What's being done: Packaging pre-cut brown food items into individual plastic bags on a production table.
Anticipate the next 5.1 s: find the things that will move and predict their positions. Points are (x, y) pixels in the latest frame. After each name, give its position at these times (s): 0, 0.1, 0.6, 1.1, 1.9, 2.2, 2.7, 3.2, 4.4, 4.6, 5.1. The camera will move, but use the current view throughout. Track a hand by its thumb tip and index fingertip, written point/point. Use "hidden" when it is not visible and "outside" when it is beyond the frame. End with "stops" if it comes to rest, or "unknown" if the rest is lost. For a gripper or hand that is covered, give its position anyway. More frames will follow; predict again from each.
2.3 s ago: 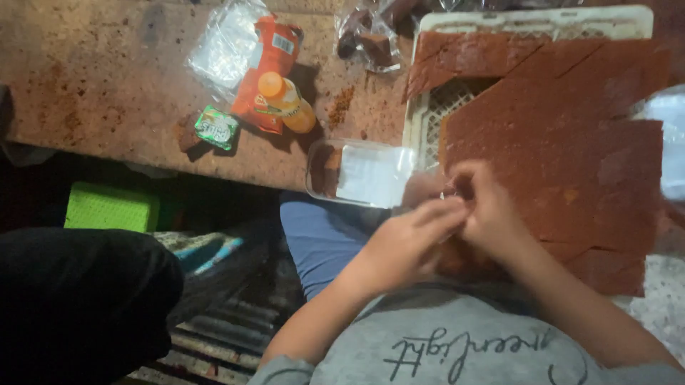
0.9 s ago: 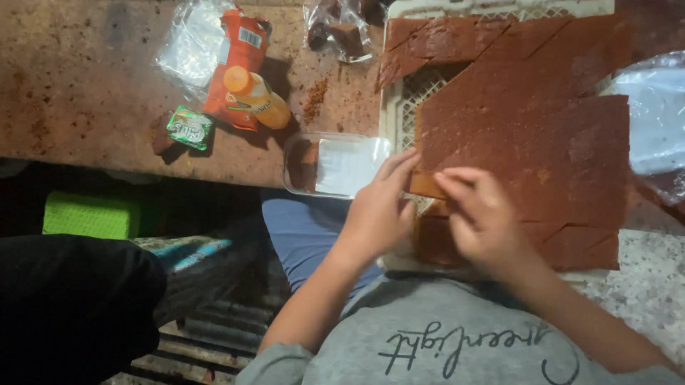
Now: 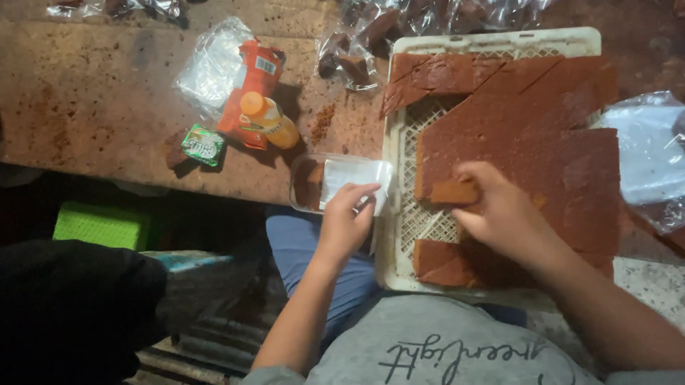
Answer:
brown cake piece: (454, 192) (450, 190) (473, 152) hidden hidden hidden hidden hidden hidden hidden hidden
brown cake piece: (455, 267) (455, 267) (455, 267) (449, 201) (429, 160) (429, 160) (429, 160) hidden hidden hidden hidden
brown cake piece: (429, 257) (429, 257) (429, 257) (429, 257) (429, 257) (425, 233) (427, 176) hidden hidden hidden hidden
brown cake piece: hidden hidden hidden hidden hidden hidden hidden (440, 169) (470, 202) hidden hidden
brown cake piece: hidden hidden hidden hidden hidden hidden hidden hidden hidden (475, 181) (414, 181)
small clear plastic bag: (359, 184) (376, 182) (471, 142) hidden hidden hidden hidden hidden hidden hidden hidden
small clear plastic bag: hidden hidden (363, 183) (363, 184) (420, 151) (420, 151) (420, 151) hidden hidden hidden hidden
small clear plastic bag: hidden hidden hidden hidden (362, 184) (360, 185) (427, 176) hidden hidden hidden hidden
small clear plastic bag: hidden hidden hidden hidden hidden hidden hidden (417, 159) (466, 196) hidden hidden
small clear plastic bag: hidden hidden hidden hidden hidden hidden hidden hidden hidden (360, 186) (396, 179)
left hand: (374, 201)/(380, 188) (382, 204)/(403, 181) (392, 198)/(390, 180) (381, 203)/(381, 196) (371, 205)/(376, 200) (372, 204)/(370, 205) (434, 221)/(465, 182) (415, 150)/(417, 151) (434, 210)/(456, 197) (360, 216)/(358, 212) (400, 207)/(411, 164)
right hand: (458, 228)/(456, 183) (459, 210)/(458, 179) (509, 176)/(462, 142) (457, 231)/(458, 210) (425, 228)/(420, 196) (430, 244)/(424, 231) (462, 209)/(464, 184) (462, 207)/(424, 187) (493, 201)/(464, 190) (507, 153)/(501, 139) (446, 221)/(421, 180)

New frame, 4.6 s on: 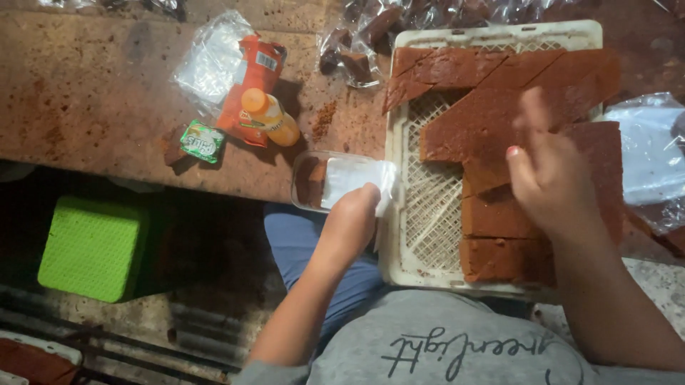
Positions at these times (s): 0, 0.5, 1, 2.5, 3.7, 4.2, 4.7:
brown cake piece: (482, 180) (420, 179) hidden hidden hidden hidden hidden
brown cake piece: hidden hidden hidden hidden (464, 183) (478, 99) hidden
small clear plastic bag: (364, 184) (401, 176) hidden hidden hidden hidden hidden
small clear plastic bag: hidden hidden hidden hidden (369, 185) (488, 116) hidden
left hand: (364, 213)/(363, 210) (405, 205)/(417, 161) (365, 218)/(368, 213) (409, 194)/(423, 151) (379, 205)/(394, 181) unknown
right hand: (514, 151)/(508, 138) (452, 220)/(427, 178) (471, 146)/(444, 114) (477, 217)/(455, 193) (487, 206)/(462, 185) (504, 142)/(498, 86) (460, 133)/(446, 117)

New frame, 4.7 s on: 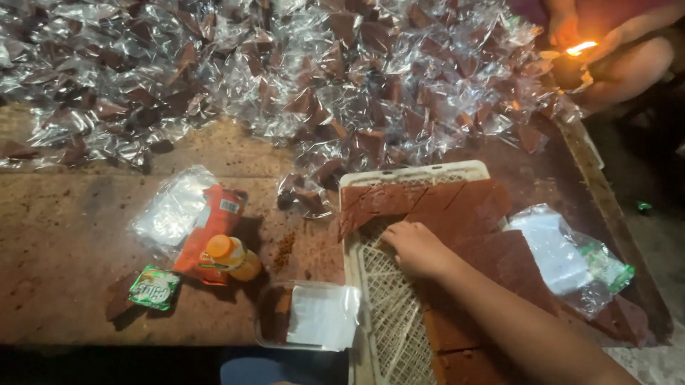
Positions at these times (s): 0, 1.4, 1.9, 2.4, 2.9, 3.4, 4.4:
brown cake piece: (392, 235) hidden hidden hidden (407, 323) hidden hidden
brown cake piece: hidden (451, 372) (451, 372) (451, 372) (449, 377) (447, 381) (407, 312)
small clear plastic bag: (324, 315) (318, 307) (326, 310) (330, 311) (391, 328) hidden hidden

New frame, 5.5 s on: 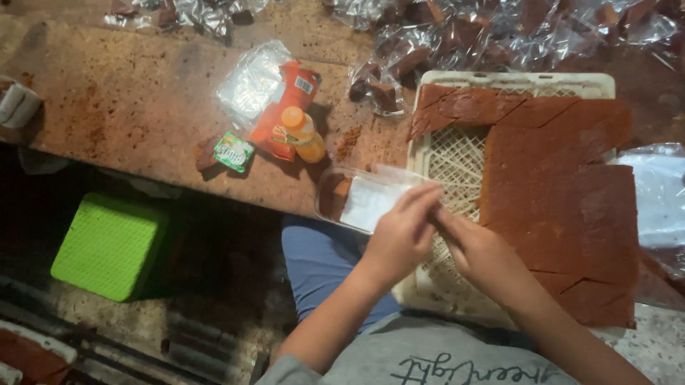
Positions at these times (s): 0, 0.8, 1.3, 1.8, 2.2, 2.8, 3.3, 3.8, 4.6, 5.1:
brown cake piece: hidden (541, 209) (537, 195) (528, 196) (503, 222) (504, 236) (512, 243) (591, 232) hidden hidden
left hand: (431, 228)/(445, 197) (386, 223)/(389, 223) (446, 221)/(459, 190) (429, 221)/(441, 210) (483, 221)/(484, 211) (485, 246)/(480, 240) (466, 214)/(479, 201) (515, 225)/(518, 217) (469, 266)/(461, 265) (434, 275)/(441, 253)
right hand: (451, 242)/(439, 216) (544, 223)/(561, 205) (467, 243)/(454, 215) (521, 214)/(539, 172) (503, 232)/(499, 219) (495, 253)/(495, 245) (514, 257)/(508, 227) (604, 212)/(568, 196) unknown

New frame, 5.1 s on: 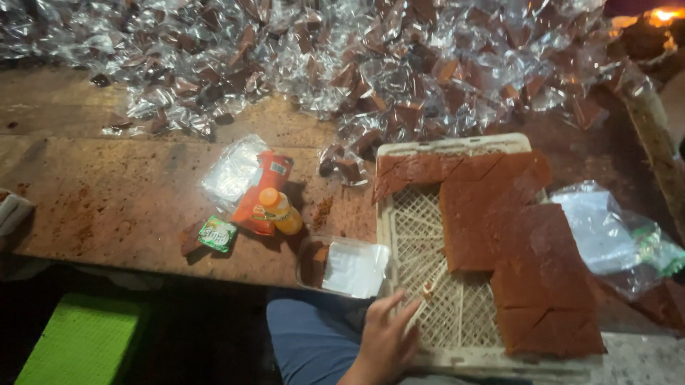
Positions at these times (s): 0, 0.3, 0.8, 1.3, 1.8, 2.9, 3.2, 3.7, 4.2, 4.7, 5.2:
brown cake piece: hidden (455, 301) (450, 297) (447, 288) (479, 287) (464, 271) (415, 277) (414, 261) hidden hidden hidden
brown cake piece: hidden hidden hidden hidden hidden (477, 249) (477, 249) (473, 252) (469, 255) (444, 275) (398, 266)
small clear plastic bag: (355, 268) (355, 268) (355, 268) (355, 268) (359, 258) (358, 265) (398, 265) (412, 258) hidden hidden hidden
small clear plastic bag: hidden hidden hidden hidden hidden hidden hidden hidden (359, 262) (359, 262) (403, 265)
left hand: (416, 326)/(418, 302) (328, 340)/(326, 340) unknown
right hand: (571, 218)/(577, 176) (455, 300)/(455, 285) (451, 312)/(434, 284) (454, 306)/(443, 281) (477, 302)/(476, 279) (471, 285)/(462, 262) (429, 297)/(411, 270) (429, 272)/(435, 247) (472, 267)/(440, 242) (453, 285)/(465, 258) (430, 293)/(414, 270)

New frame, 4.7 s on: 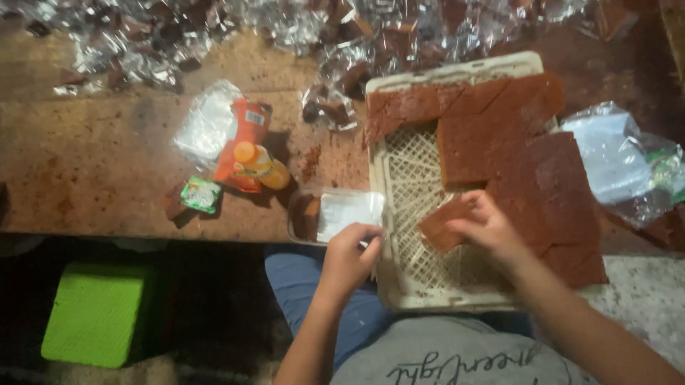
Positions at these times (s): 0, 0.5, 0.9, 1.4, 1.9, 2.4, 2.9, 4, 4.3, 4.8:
brown cake piece: (445, 225) (393, 222) hidden hidden hidden hidden hidden hidden hidden hidden
brown cake piece: hidden hidden (429, 248) (435, 225) (424, 211) hidden hidden hidden hidden hidden
brown cake piece: (462, 166) (462, 166) (462, 166) (462, 166) (462, 166) (480, 181) (452, 210) hidden hidden hidden
brown cake piece: hidden hidden hidden hidden hidden hidden (438, 226) (410, 217) (389, 205) hidden
small clear plastic bag: (353, 215) (399, 216) hidden hidden hidden hidden hidden hidden hidden hidden
small clear plastic bag: hidden (346, 217) (348, 214) (350, 217) (417, 214) hidden hidden hidden hidden hidden
small clear plastic bag: hidden hidden hidden hidden hidden hidden hidden (348, 215) (361, 201) hidden
left hand: (380, 239)/(382, 232) (430, 245)/(439, 217) (378, 234)/(379, 223) (360, 231)/(366, 222) (393, 237)/(398, 221) (369, 231)/(366, 231) (370, 238)/(373, 229) (370, 234)/(374, 209) (375, 221)/(380, 188) (367, 241)/(366, 225)
right hand: (454, 231)/(467, 203) (430, 242)/(412, 219) (437, 261)/(422, 211) (450, 240)/(434, 218) (429, 223)/(408, 211) (499, 195)/(506, 172) (460, 233)/(471, 210) (421, 230)/(411, 206) (409, 227)/(386, 209) (439, 156)/(418, 142)

